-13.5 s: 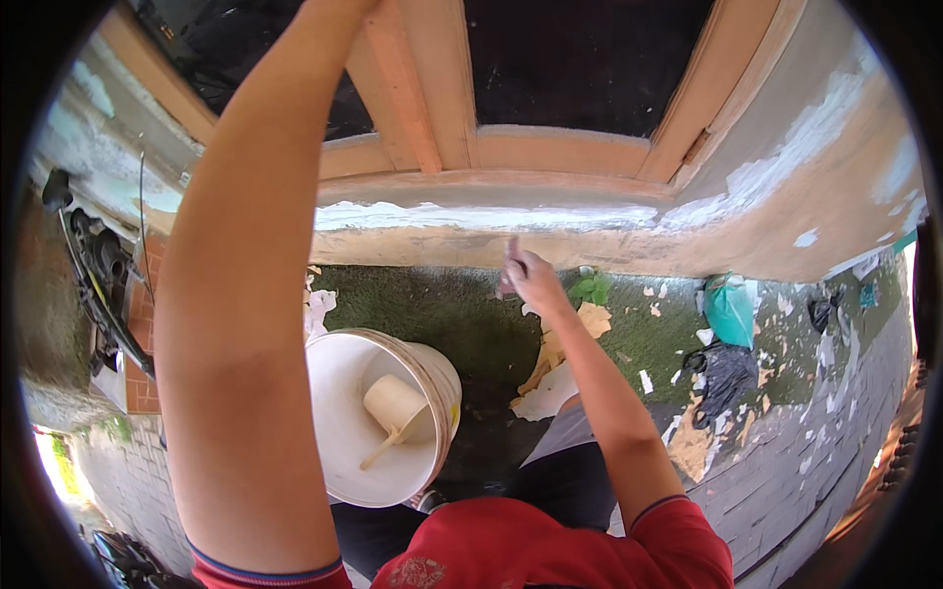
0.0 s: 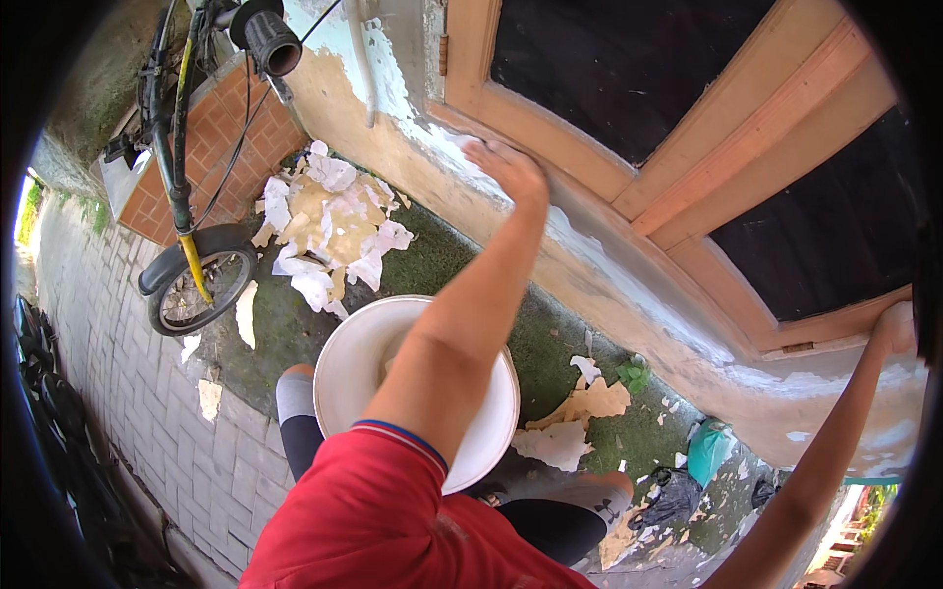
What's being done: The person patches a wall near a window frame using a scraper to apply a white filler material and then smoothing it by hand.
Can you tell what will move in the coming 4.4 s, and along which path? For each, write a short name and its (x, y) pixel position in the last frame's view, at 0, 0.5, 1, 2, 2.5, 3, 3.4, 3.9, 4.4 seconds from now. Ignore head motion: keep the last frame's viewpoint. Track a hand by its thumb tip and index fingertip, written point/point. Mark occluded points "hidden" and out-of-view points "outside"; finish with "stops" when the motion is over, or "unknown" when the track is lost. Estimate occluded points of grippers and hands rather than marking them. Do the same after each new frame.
small piece of sandpaper: (470, 144) (502, 170) (545, 200) (559, 199) (528, 185) (454, 135) (429, 125) (442, 126) (420, 111)
left hand: (494, 141)/(473, 144) (532, 174)/(511, 174) (587, 212)/(556, 203) (597, 219)/(567, 204) (555, 189)/(530, 184) (468, 135)/(456, 133) (454, 128)/(438, 123) (474, 133)/(456, 127) (435, 109)/(425, 108)

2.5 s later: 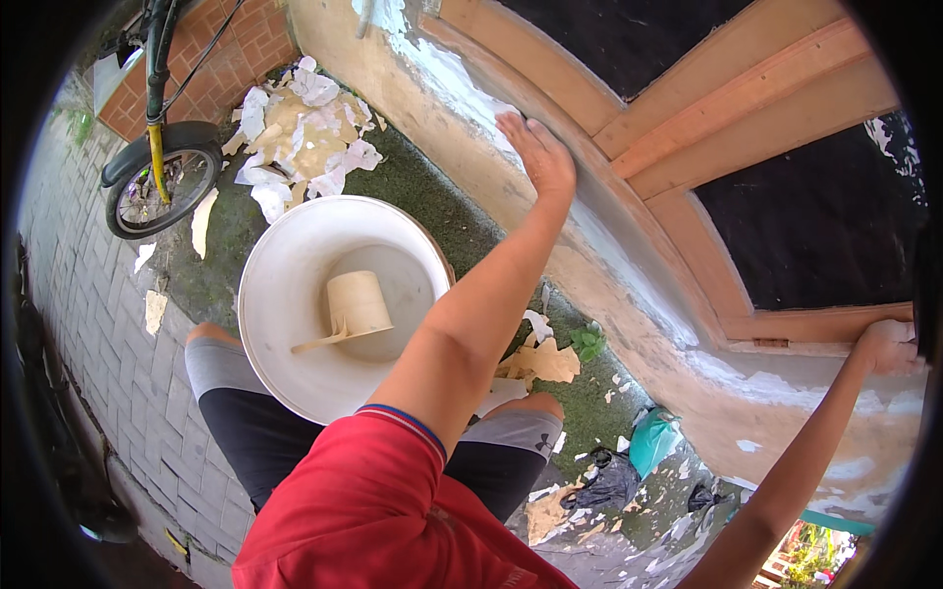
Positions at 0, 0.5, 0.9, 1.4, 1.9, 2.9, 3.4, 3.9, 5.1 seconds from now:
small piece of sandpaper: (507, 113) (440, 56) (417, 42) (430, 45) (411, 29) outside outside outside outside
left hand: (534, 121)/(509, 115) (455, 56)/(443, 56) (441, 48)/(427, 44) (461, 55)/(445, 50) (427, 28)/(418, 29) outside outside outside outside

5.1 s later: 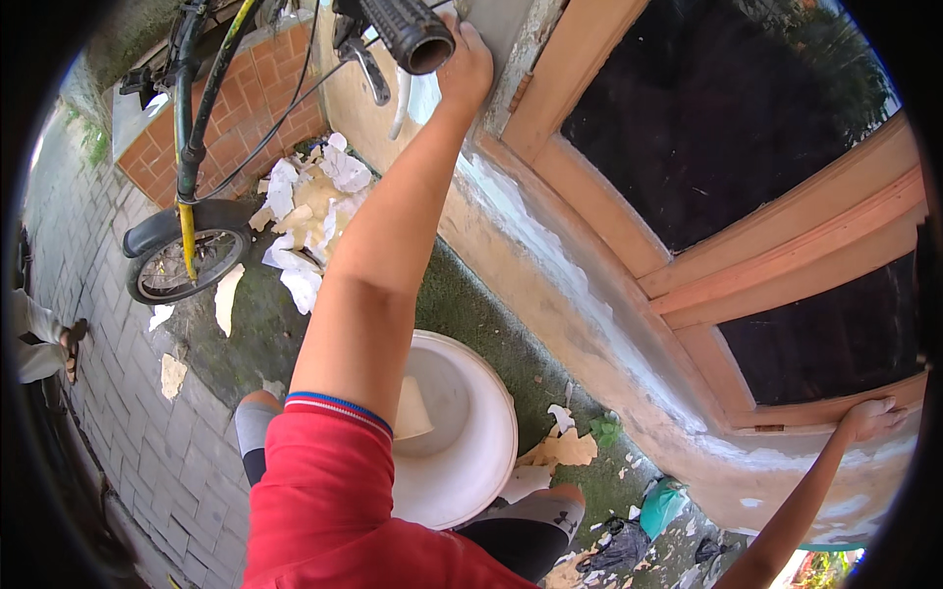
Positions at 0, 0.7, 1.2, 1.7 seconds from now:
small piece of sandpaper: (449, 16) (461, 113) (463, 123) (443, 122)
left hand: (476, 33)/(456, 21) (483, 126)/(465, 108) (487, 129)/(468, 116) (465, 132)/(451, 126)

